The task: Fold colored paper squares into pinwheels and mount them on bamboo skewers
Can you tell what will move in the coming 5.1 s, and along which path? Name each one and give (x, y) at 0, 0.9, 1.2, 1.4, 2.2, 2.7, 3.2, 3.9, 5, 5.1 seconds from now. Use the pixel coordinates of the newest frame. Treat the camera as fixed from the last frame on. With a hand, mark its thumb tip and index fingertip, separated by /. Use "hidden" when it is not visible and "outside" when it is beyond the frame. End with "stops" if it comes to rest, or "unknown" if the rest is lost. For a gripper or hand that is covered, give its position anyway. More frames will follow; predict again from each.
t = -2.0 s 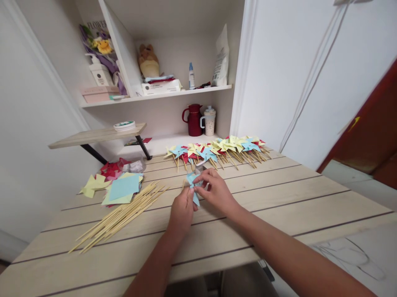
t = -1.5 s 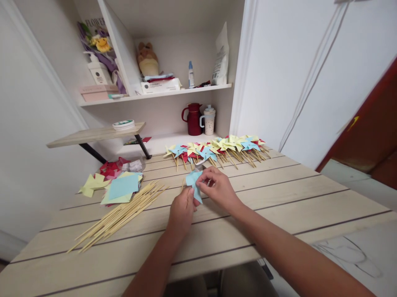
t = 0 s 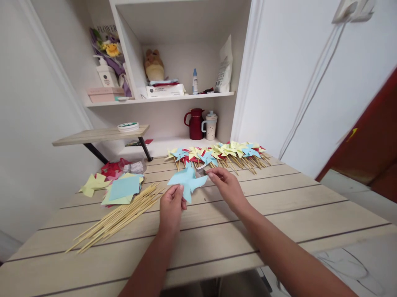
light blue paper pinwheel: (188, 181) (197, 190) (197, 192) (196, 191) (196, 188) (194, 186) (190, 188) (193, 188) (191, 192) (194, 193)
left hand: (185, 185)/(187, 193) (190, 189)/(192, 194) (191, 190)/(193, 196) (191, 191)/(193, 197) (188, 189)/(189, 189) (192, 189)/(194, 190) (186, 189)/(187, 190) (190, 190)/(192, 191) stops
right hand: (209, 175)/(206, 175) (202, 183)/(206, 189) (201, 186)/(203, 187) (200, 189)/(201, 188) (200, 188)/(202, 189) (198, 188)/(200, 190) (199, 186)/(204, 179) (196, 191)/(198, 191) (203, 180)/(201, 178) (208, 173)/(206, 172)

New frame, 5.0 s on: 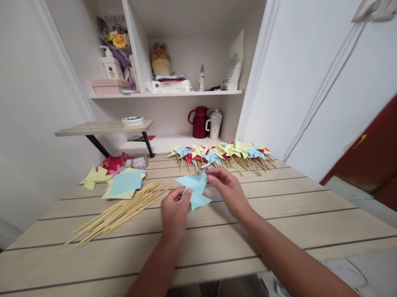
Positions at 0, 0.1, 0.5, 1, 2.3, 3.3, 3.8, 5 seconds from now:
light blue paper pinwheel: (195, 190) (197, 191) (200, 193) (200, 192) (201, 192) (191, 183) (192, 184) (194, 186)
left hand: (193, 190)/(191, 189) (193, 190)/(191, 190) (196, 192)/(195, 192) (198, 192)/(196, 191) (200, 193)/(198, 196) (191, 187)/(192, 188) (193, 189)/(193, 193) (193, 190)/(194, 191)
right hand: (208, 178)/(206, 176) (214, 172)/(211, 170) (203, 184)/(200, 179) (201, 190)/(202, 187) (200, 189)/(204, 191) (197, 189)/(199, 191) (198, 189)/(200, 192) (198, 192)/(198, 190)

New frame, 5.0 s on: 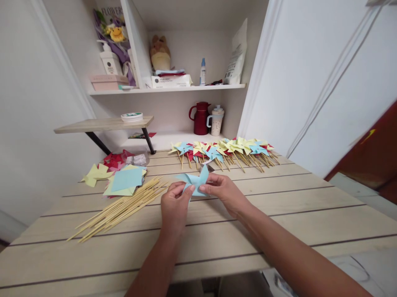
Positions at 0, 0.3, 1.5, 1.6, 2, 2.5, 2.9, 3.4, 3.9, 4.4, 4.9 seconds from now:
light blue paper pinwheel: (195, 182) (199, 185) (201, 181) (200, 181) (200, 182) (205, 178) (202, 185) (194, 190) (194, 193) (188, 187) (183, 180)
left hand: (194, 186)/(195, 188) (196, 188)/(197, 190) (199, 187)/(197, 186) (199, 187)/(197, 186) (196, 186)/(194, 185) (195, 193)/(189, 175) (202, 190)/(198, 184) (198, 194)/(195, 188) (195, 192)/(193, 193) (185, 189)/(184, 188) (183, 182)/(179, 180)
right hand: (199, 189)/(199, 186) (200, 186)/(200, 186) (204, 180)/(202, 179) (204, 181)/(202, 180) (203, 183)/(201, 182) (206, 174)/(206, 175) (203, 182)/(207, 184) (195, 188)/(196, 187) (194, 190)/(196, 188) (197, 164)/(194, 163) (214, 191)/(212, 189)

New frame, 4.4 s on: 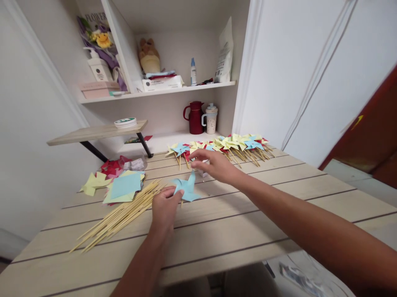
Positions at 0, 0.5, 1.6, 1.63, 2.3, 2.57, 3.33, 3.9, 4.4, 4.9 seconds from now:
light blue paper pinwheel: (186, 188) (181, 181) (182, 185) (182, 185) (182, 186) (183, 186) (182, 185) (185, 183) stops
small metal pin: hidden (209, 194) (209, 196) (208, 196) (208, 197) (207, 198) hidden hidden hidden (189, 193)
left hand: (184, 190)/(183, 190) (181, 183)/(177, 182) (182, 187)/(179, 187) (182, 187)/(179, 187) (182, 187)/(180, 189) (184, 188)/(182, 188) (182, 187)/(181, 188) (182, 188)/(183, 188) (186, 190)/(188, 192) (185, 190)/(186, 192)
right hand: (193, 165)/(190, 164) (212, 190)/(211, 188) (209, 194)/(209, 196) (209, 194)/(209, 196) (209, 197)/(208, 197) (208, 198)/(207, 198) (208, 191)/(209, 193) (192, 189)/(193, 190) (191, 192)/(193, 193) (192, 192)/(193, 194)

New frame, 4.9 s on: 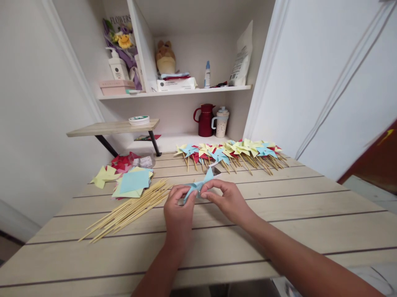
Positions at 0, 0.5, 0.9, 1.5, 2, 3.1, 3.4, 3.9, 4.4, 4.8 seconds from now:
right hand: (202, 193)/(203, 196) (202, 194)/(203, 196) (203, 192)/(204, 195) (203, 192)/(204, 194) (203, 192)/(204, 194) (203, 189)/(210, 172) (202, 188)/(204, 183) (203, 189)/(203, 189) stops

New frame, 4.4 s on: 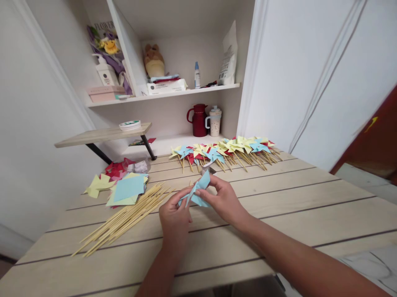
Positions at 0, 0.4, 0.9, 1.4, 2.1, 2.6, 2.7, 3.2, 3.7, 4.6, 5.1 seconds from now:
light blue paper pinwheel: (196, 191) (197, 191) (205, 200) (205, 202) (204, 200) (201, 193) (202, 192) (201, 198) (201, 197) (200, 201) (200, 204)
left hand: (192, 195)/(193, 189) (192, 194)/(192, 189) (190, 204)/(202, 195) (188, 205)/(200, 195) (190, 203)/(199, 194) (189, 201)/(196, 185) (188, 201)/(193, 184) (186, 204)/(187, 184) (190, 201)/(194, 196) (189, 203)/(196, 197) (190, 204)/(197, 198)
right hand: (197, 190)/(196, 189) (197, 190)/(197, 189) (202, 193)/(200, 190) (204, 194)/(199, 189) (203, 193)/(199, 192) (203, 191)/(199, 184) (203, 191)/(198, 182) (206, 192)/(200, 193) (205, 190)/(201, 191) (204, 196)/(203, 196) (205, 199)/(202, 200)

